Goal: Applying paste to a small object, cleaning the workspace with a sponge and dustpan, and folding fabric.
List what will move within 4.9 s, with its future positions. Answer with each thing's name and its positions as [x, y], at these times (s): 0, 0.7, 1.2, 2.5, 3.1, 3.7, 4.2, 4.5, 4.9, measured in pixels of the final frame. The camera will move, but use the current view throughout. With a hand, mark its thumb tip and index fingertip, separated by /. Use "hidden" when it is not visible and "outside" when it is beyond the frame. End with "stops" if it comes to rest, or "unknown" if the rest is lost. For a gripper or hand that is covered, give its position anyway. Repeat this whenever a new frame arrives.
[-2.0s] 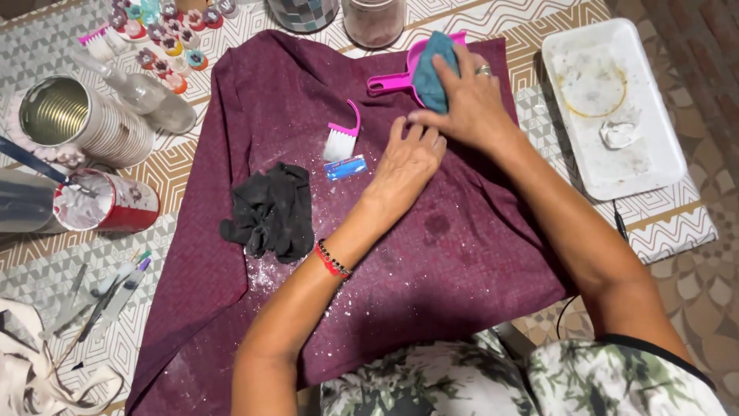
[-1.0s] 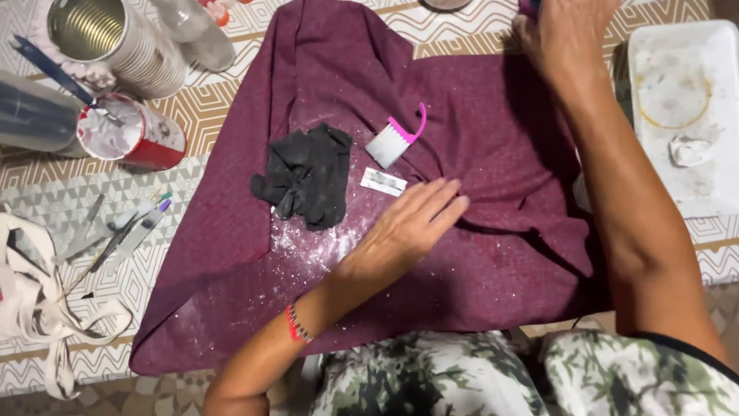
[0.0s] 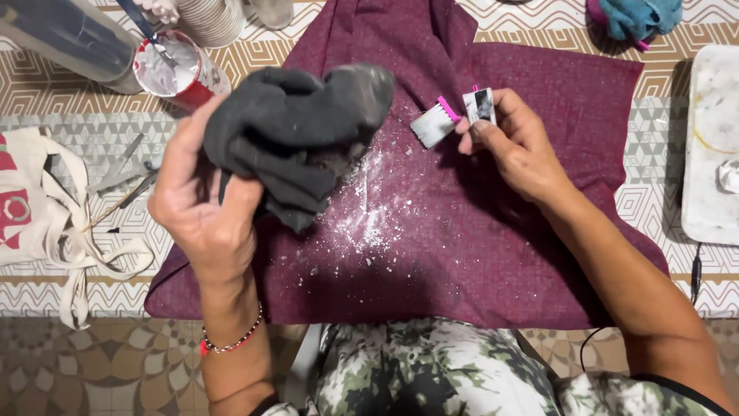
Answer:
small pink brush with curved handle: [440, 119] [449, 113] [460, 100] [431, 149] [445, 128] [437, 128] [441, 146] [365, 78] [319, 79]
small razor blade packet: [479, 107] [463, 107] [479, 82] [448, 167] [461, 113] [478, 107] [449, 123] [372, 53] [277, 47]
black rag: [294, 133] [362, 204] [383, 175] stops
left hand: [249, 168]/[222, 103] [326, 189]/[349, 182] [409, 120]/[413, 99] [415, 165]/[421, 162] [431, 137]/[435, 138] [421, 120]/[419, 134] [443, 146]/[442, 127] [371, 81]/[356, 51] [278, 64]/[267, 36]
right hand: [477, 119]/[472, 109] [479, 119]/[463, 92] [474, 115]/[470, 76] [446, 148]/[431, 150] [443, 146]/[448, 125] [489, 110]/[493, 91] [456, 128]/[467, 108] [456, 109]/[465, 81] [372, 146]/[366, 95]

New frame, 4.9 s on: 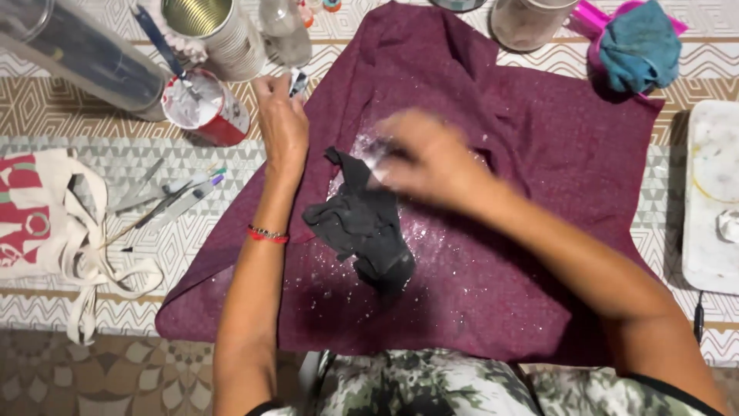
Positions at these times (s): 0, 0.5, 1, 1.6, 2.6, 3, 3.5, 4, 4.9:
small pink brush with curved handle: [336, 115] [286, 111] stops
black rag: [361, 225] [418, 178] [480, 190] [483, 188] [482, 181] [497, 195] stops
maroon fabric: [433, 220] [433, 220] [422, 221] [420, 215] [463, 219] [433, 222] [423, 212] [413, 225] [432, 224]
left hand: [297, 97]/[289, 71] [322, 220]/[293, 180] [250, 210]/[241, 207] [194, 171]/[208, 170] [434, 245]/[430, 181] [234, 199]/[198, 182] [267, 298]/[184, 242] [256, 276]/[206, 239] [298, 208]/[284, 186]
right hand: [383, 180]/[380, 131] [448, 156]/[439, 140] [458, 219]/[488, 166] [485, 191]/[483, 160] [482, 196]/[487, 161] [366, 166]/[362, 130] [352, 156]/[356, 151] [296, 204]/[297, 198] [331, 179]/[333, 180]

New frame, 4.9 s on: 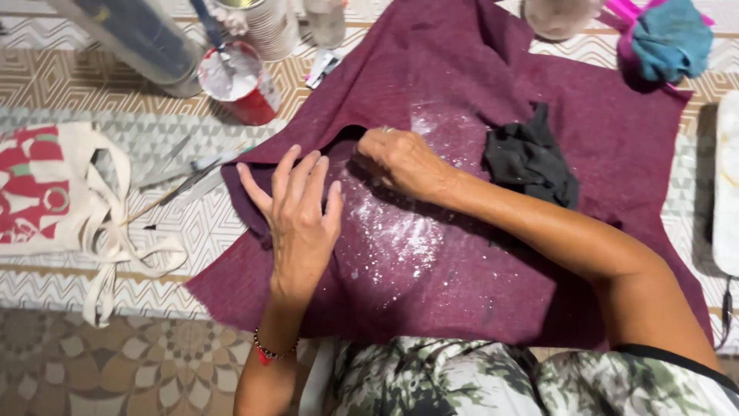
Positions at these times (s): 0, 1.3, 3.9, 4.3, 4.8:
black rag: [529, 164] [529, 164] [529, 164] [529, 164] [635, 67]
maroon fabric: [462, 208] [413, 177] [505, 196] [523, 201] [523, 201]
left hand: [337, 182]/[325, 159] [315, 209]/[314, 181] [466, 347]/[469, 356] [388, 178]/[362, 163] [374, 190]/[373, 165]
right hand: [365, 159]/[366, 159] [284, 80]/[283, 77] [516, 32]/[494, 28] [529, 180]/[545, 87] [631, 46]/[632, 39]

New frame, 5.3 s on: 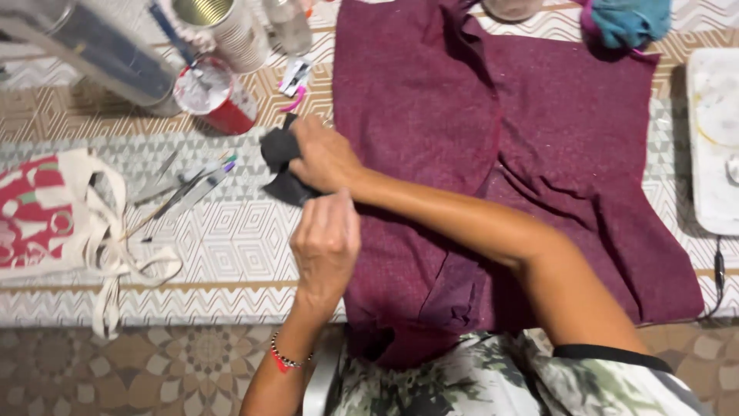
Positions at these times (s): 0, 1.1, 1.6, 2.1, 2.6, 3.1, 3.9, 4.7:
maroon fabric: [491, 179] [497, 185] [501, 169] [477, 176] [456, 187] [455, 188] [427, 230] [430, 229]
left hand: [346, 197]/[348, 196] [429, 12]/outside outside [466, 59]/[460, 35] [367, 129]/[375, 133] [444, 316]/[428, 287] [450, 399]/[466, 374] [391, 347]/[416, 361]
right hand: [294, 166]/[292, 132] [609, 83]/[628, 72] unknown

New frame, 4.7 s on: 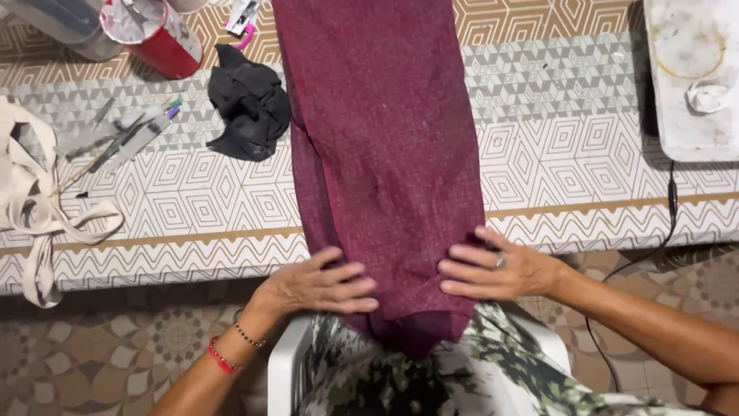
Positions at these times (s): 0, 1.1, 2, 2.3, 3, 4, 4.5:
maroon fabric: [383, 168] [374, 130] [369, 63] [363, 41] [369, 59] [385, 56] [388, 58]
left hand: [349, 293]/[374, 302] [328, 233]/[346, 191] [396, 172]/[391, 140] [384, 135]/[375, 60] [367, 16]/[350, 58] [361, 12]/[348, 39] [359, 3]/[353, 25]
right hand: [470, 285]/[443, 289] [467, 206]/[427, 177] [401, 123]/[365, 96] [396, 17]/outside [367, 60]/[389, 48] [387, 104]/[379, 10] [385, 95]/[381, 20]

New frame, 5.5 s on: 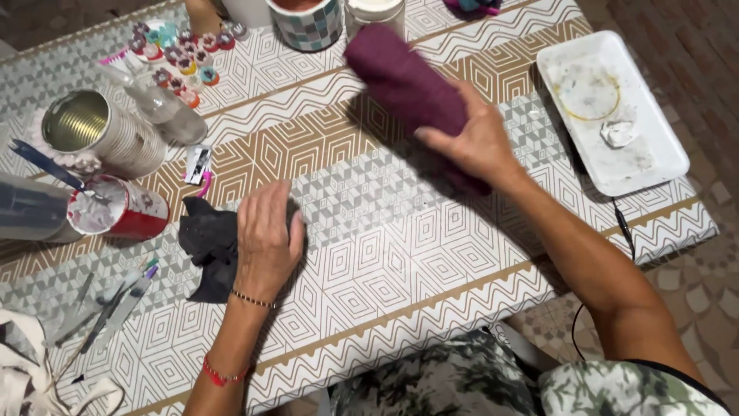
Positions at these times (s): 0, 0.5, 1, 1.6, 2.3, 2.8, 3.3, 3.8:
pink plastic dustpan: [471, 10] [471, 10] [471, 10] [471, 10] [471, 10] outside outside outside
teal sponge cloth: [473, 3] [473, 3] [473, 3] [473, 3] outside outside outside [457, 42]
maroon fabric: [416, 98] [490, 18] outside outside outside outside stops
jar with white lid: [375, 14] [375, 14] outside outside outside stops
left hand: [297, 211]/[287, 180] [347, 183]/[344, 151] [386, 32]/[342, 15] [380, 34]/outside [405, 31]/[419, 13] outside outside outside
right hand: [414, 143]/[438, 85] outside outside outside outside outside outside [471, 47]/[462, 11]

